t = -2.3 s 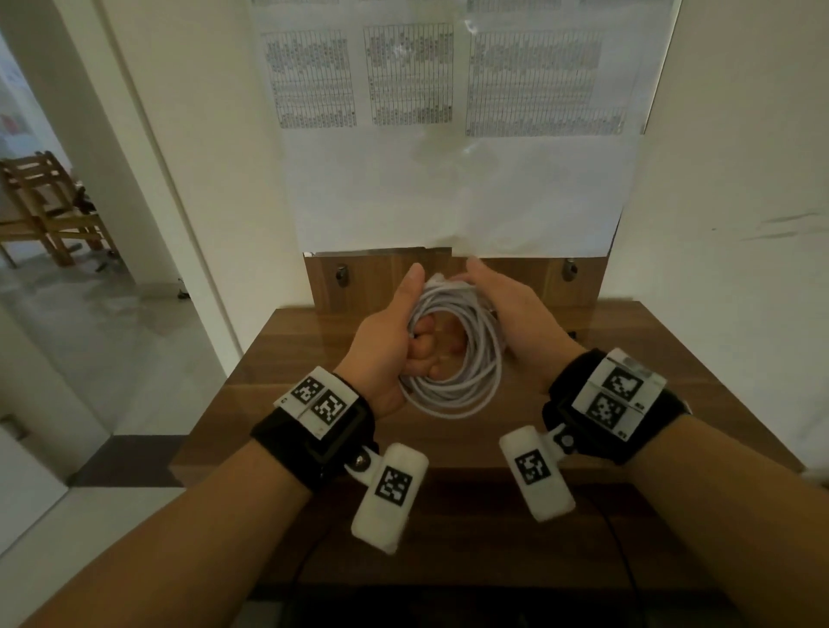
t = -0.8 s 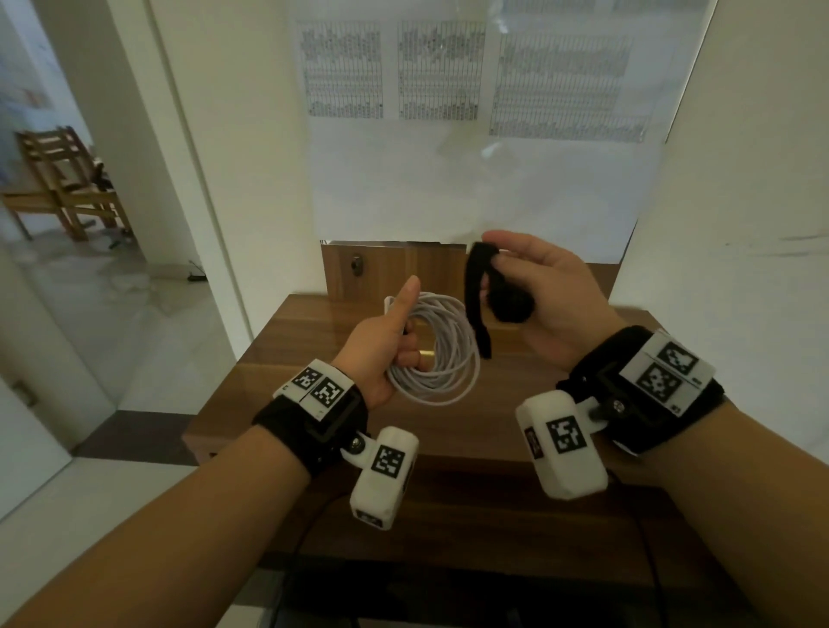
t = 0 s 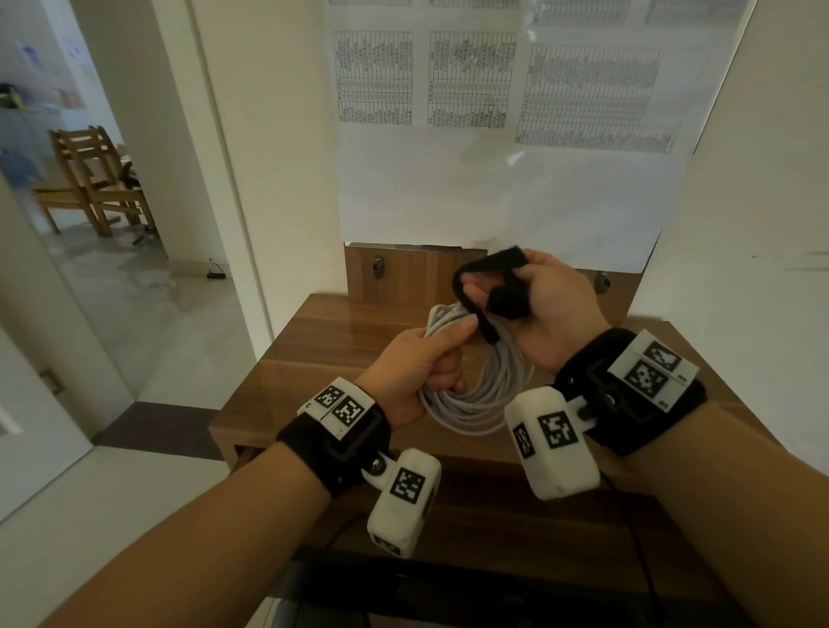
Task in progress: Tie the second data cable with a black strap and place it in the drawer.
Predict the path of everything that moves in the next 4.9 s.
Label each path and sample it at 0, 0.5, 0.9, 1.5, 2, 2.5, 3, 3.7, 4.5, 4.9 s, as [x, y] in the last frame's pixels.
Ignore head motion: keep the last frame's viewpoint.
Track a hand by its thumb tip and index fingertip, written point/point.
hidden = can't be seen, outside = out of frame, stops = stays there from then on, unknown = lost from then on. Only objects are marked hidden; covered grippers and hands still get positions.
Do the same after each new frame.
coiled white data cable: [473, 370] [453, 382] [446, 370] [452, 361] [443, 299] [472, 293] [475, 414] [458, 368] [480, 350] [561, 359]
black strap: [492, 282] [511, 352] [493, 360] [447, 378] [456, 337] [471, 339] [484, 401] [469, 364] [485, 347] [564, 357]
left hand: [469, 324]/[476, 335] [461, 355]/[457, 358] [455, 316]/[452, 339] [436, 288]/[460, 333] [420, 230]/[432, 270] [448, 221]/[441, 261] [514, 341]/[493, 391] [460, 289]/[465, 336] [474, 290]/[485, 314] [570, 302]/[558, 331]
right hand: [508, 269]/[501, 249] [475, 310]/[455, 280] [472, 308]/[471, 309] [454, 333]/[457, 316] [463, 333]/[453, 374] [473, 362]/[489, 396] [488, 339]/[492, 357] [462, 317]/[449, 320] [514, 313]/[507, 301] [595, 331]/[592, 311]

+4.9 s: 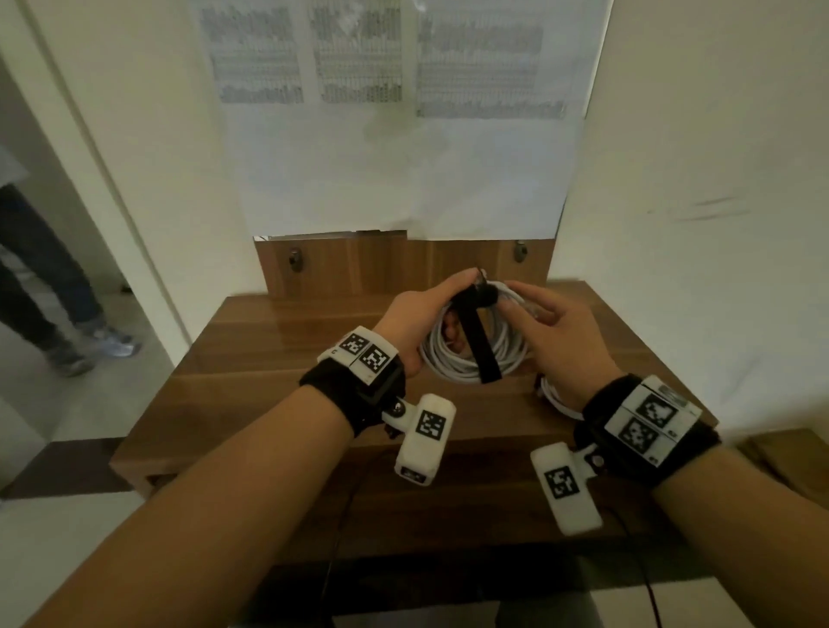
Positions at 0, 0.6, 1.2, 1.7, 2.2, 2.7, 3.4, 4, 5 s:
coiled white data cable: [475, 333] [579, 363] [584, 371] [576, 414] [553, 455] [514, 497] [466, 508] [452, 502] [404, 515]
black strap: [478, 330] [580, 357] [580, 367] [572, 408] [551, 451] [508, 492] [457, 507] [434, 497] [388, 523]
white cable bundle with black tie: [563, 392] [563, 392] [605, 399] [599, 455] [581, 518] [540, 556] [503, 566] [497, 566] [472, 549]
wooden drawer with black front: [427, 533] [427, 533] [427, 533] [427, 533] [427, 533] [427, 533] [427, 533] [427, 533] [437, 588]
left hand: [476, 275]/[472, 305] [573, 346]/[566, 332] [571, 352]/[564, 353] [561, 389]/[557, 381] [542, 431]/[533, 412] [501, 471]/[490, 465] [461, 490]/[454, 470] [481, 581]/[466, 502] [427, 559]/[409, 481]
right hand: [503, 301]/[500, 281] [609, 341]/[611, 355] [610, 355]/[608, 358] [611, 407]/[605, 397] [594, 460]/[590, 446] [541, 484]/[539, 475] [494, 507]/[502, 458] [484, 586]/[473, 488] [469, 590]/[468, 486]

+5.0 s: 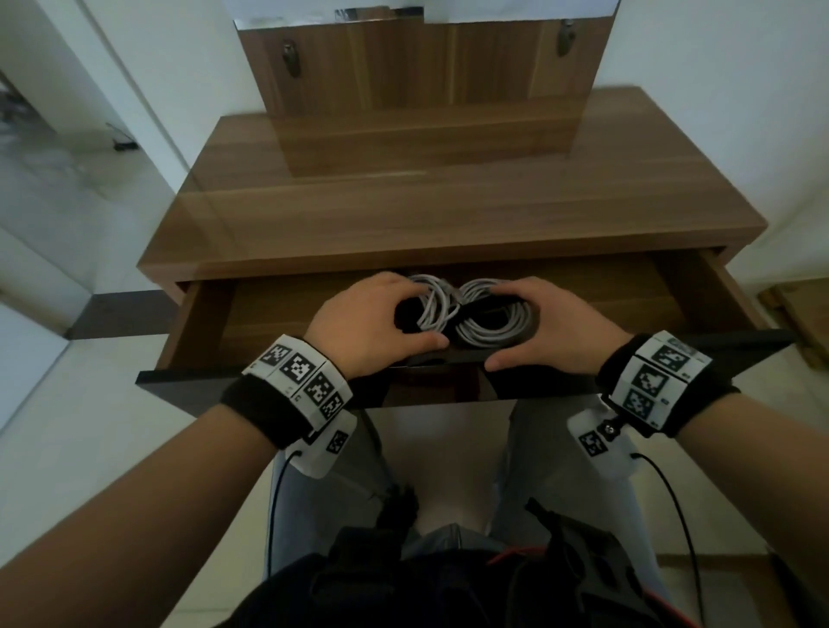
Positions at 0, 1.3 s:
wooden drawer with black front: [460, 330] [449, 276]
left hand: [447, 337]/[429, 280] [411, 271]/[411, 234]
right hand: [485, 363]/[488, 287] [482, 258]/[483, 229]

